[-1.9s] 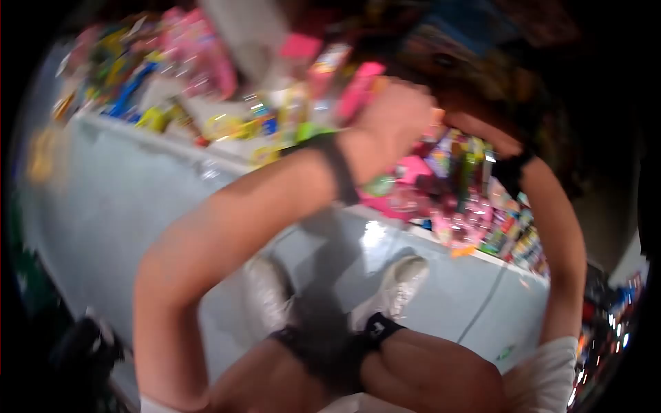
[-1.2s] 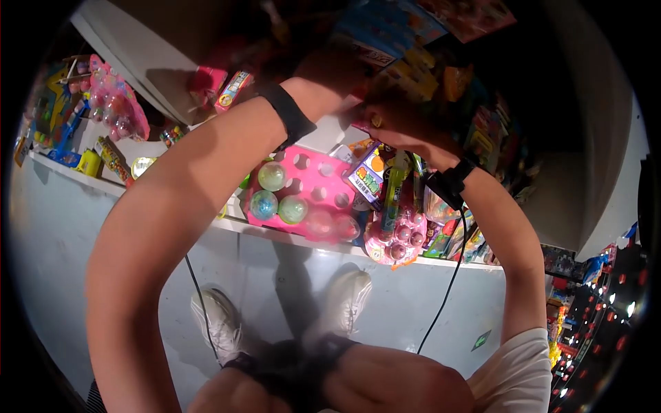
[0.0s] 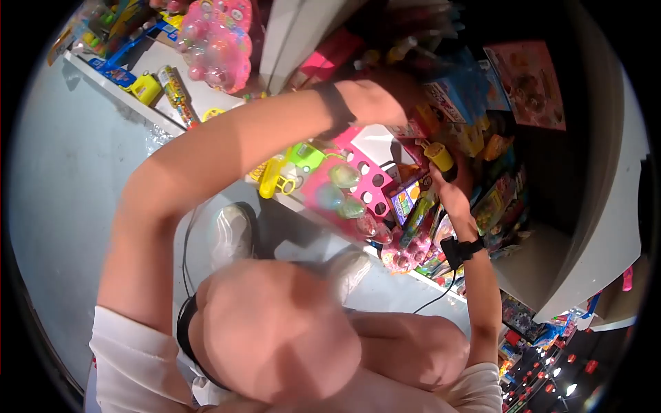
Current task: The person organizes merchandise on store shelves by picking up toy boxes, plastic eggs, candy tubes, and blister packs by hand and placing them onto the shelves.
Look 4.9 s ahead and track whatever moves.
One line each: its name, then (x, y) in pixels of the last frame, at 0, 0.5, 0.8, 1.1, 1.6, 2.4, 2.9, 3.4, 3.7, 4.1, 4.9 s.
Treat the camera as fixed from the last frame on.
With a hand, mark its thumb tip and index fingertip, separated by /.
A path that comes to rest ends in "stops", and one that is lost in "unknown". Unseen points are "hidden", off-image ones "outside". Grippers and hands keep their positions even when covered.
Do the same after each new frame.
yellow toy candy cart: (437, 156) (442, 174) (444, 191) (449, 195) (434, 181) (446, 158) (446, 140) (459, 145) (459, 147) (462, 159) (441, 161)
pink candy box: (346, 134) (370, 115) (386, 132) (408, 141) (411, 155) (413, 149) (409, 133) (401, 136) stops
pink candy box: (347, 96) (347, 96) (347, 96) (347, 96) (347, 96) (347, 96) (347, 96) (349, 90) (350, 86) (406, 120) (400, 139)
left hand: (401, 114)/(405, 106) (359, 134)/(354, 113) (385, 127)/(388, 107) (391, 131)/(403, 115) (400, 139)/(405, 125) (417, 133)/(435, 134) (391, 128)/(386, 129) (388, 121)/(383, 103) (331, 99)/(329, 78) (384, 119)/(378, 100) (383, 136)/(380, 135)
right hand: (430, 166)/(443, 147) (436, 185)/(447, 166) (436, 202)/(446, 183) (446, 203)/(448, 185) (448, 187)/(430, 171) (441, 166)/(445, 151) (456, 146)/(441, 132) (474, 153)/(460, 134) (478, 157)/(460, 136) (482, 164)/(461, 139) (457, 164)/(449, 150)

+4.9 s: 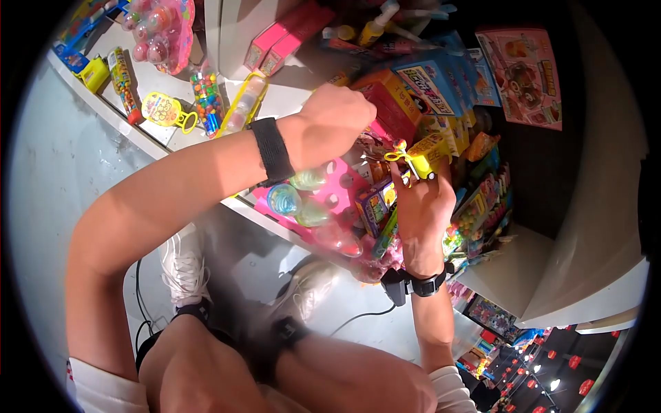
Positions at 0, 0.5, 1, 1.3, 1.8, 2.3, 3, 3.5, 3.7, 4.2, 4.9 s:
yellow toy candy cart: (423, 158) (431, 169) (430, 172) (431, 171) (435, 174) (436, 176) (420, 158) (383, 213) (363, 217) (361, 216) (429, 158)
pink candy box: (286, 47) (286, 47) (301, 30) (309, 27) (383, 126) (382, 150) (372, 139) (381, 147) (381, 146) (380, 146) (368, 145)
left hand: (355, 126)/(350, 125) (287, 71)/(298, 52) (282, 65)/(300, 42) (292, 61)/(297, 47) (340, 112)/(357, 95) (354, 136)/(365, 128) (344, 126)/(339, 121) (356, 134)/(365, 128) (356, 131)/(359, 126) (350, 129)/(353, 126) (356, 129)/(350, 106)
right hand: (444, 163)/(433, 146) (449, 174)/(437, 156) (455, 176)/(441, 156) (451, 175)/(440, 155) (455, 177)/(443, 157) (457, 179)/(439, 159) (437, 161)/(419, 143) (388, 210)/(380, 192) (358, 222)/(355, 196) (355, 219)/(362, 203) (439, 169)/(432, 145)

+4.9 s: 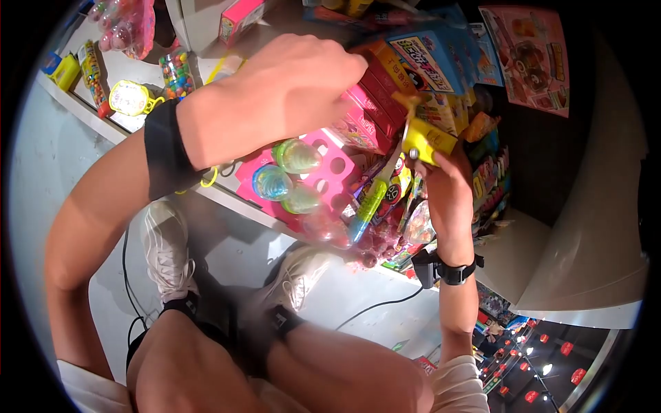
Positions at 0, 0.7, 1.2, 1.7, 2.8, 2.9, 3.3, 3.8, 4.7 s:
yellow toy candy cart: (426, 138) (354, 73) (303, 44) (297, 49) (275, 47) stops
pink candy box: (356, 124) (349, 127) (352, 119) (344, 114) stops
round clear candy blister pack: hidden hidden hidden (461, 234) (466, 250) (464, 251) (437, 240) hidden hidden
cartoon blister pack of candy balls: hidden hidden hidden hidden (462, 234) (462, 234) hidden hidden (445, 210)
left hand: (342, 106)/(335, 79) (346, 88)/(335, 52) (280, 57)/(278, 30) (284, 71)/(281, 29) (443, 265)/(471, 233) (449, 265)/(474, 231) (450, 228)/(439, 217) (455, 203)/(448, 193) (427, 167)/(426, 156)
right hand: (438, 152)/(430, 124) (369, 101)/(382, 64) (365, 103)/(365, 76) (398, 174)/(402, 156) (433, 258)/(453, 246) (438, 259)/(460, 248) (450, 241)/(457, 234) (467, 243)/(469, 232) (478, 207)/(478, 198)

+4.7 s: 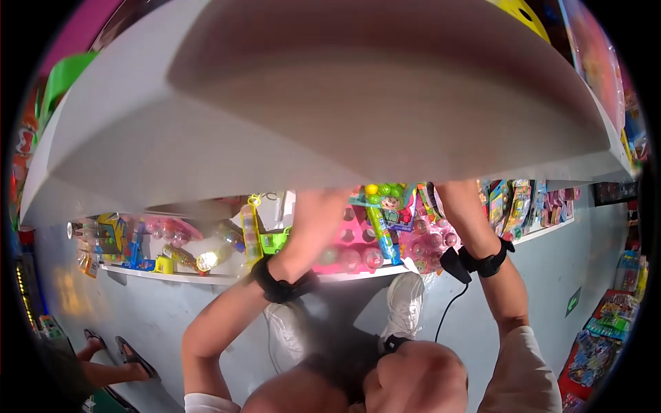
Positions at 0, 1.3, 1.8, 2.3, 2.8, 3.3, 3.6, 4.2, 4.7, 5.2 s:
cartoon blister pack of candy balls: (382, 196) hidden hidden (440, 111) (440, 111) (440, 111) (440, 111) (390, 106) (374, 106) (376, 107)
left hand: (355, 180)/(356, 171) (394, 95)/(389, 82) (392, 107)/(389, 95) (393, 100)/(391, 87) (402, 90)/(397, 73) (398, 94)/(395, 74) (399, 98)/(399, 78) (402, 184)/(390, 176) (409, 177)/(391, 174) (411, 194)/(386, 180)

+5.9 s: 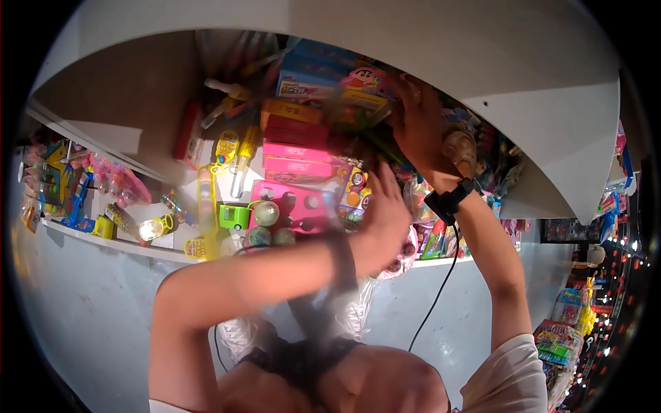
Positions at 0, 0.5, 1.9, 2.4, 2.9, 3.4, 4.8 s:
yellow toy candy cart: (226, 149) (226, 149) (226, 149) (226, 149) (226, 149) (226, 149) (206, 154)
green and blue candy tube: hidden hidden (269, 153) (230, 175) (222, 189) (229, 183) (220, 178)
left hand: (381, 218)/(388, 183) (373, 283)/(388, 253) (218, 238)/(201, 212) (232, 210)/(217, 187) (232, 216)/(215, 196) (233, 211)/(216, 188) (207, 243)/(193, 215)
right hand: (398, 113)/(393, 81) (402, 140)/(405, 103) (303, 142)/(288, 106) (262, 171)/(230, 162) (244, 177)/(227, 172) (249, 170)/(229, 167) (215, 167)/(205, 154)

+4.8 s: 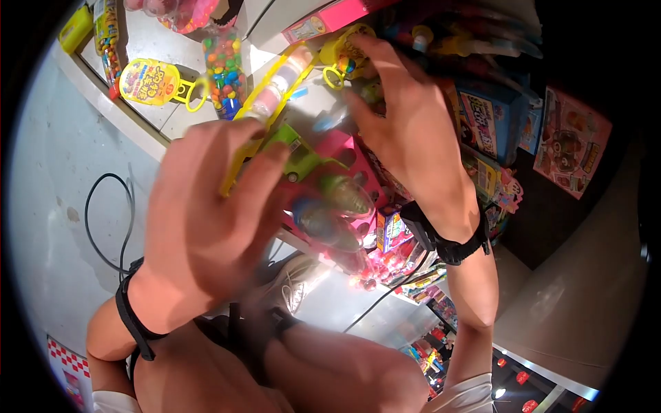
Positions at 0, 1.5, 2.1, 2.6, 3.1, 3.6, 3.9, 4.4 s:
yellow toy candy cart: (348, 54) (368, 33) stops
long yellow candy pack: (271, 101) (384, 110) (381, 87) (364, 87) (377, 76) (369, 89) stops
left hand: (258, 195)/(282, 148) (331, 179)/(373, 142) (307, 168)/(331, 128) (311, 171)/(326, 134) (322, 155)/(338, 120) (305, 223)/(324, 186) (176, 197)/(169, 169) (137, 108)/(164, 57)
right hand: (356, 91)/(357, 58) (397, 145)/(402, 108) (384, 133)/(389, 101) (381, 96)/(393, 64) (384, 102)/(399, 71) (393, 166)/(403, 125) (414, 260)/(428, 233) (368, 300)/(377, 286)

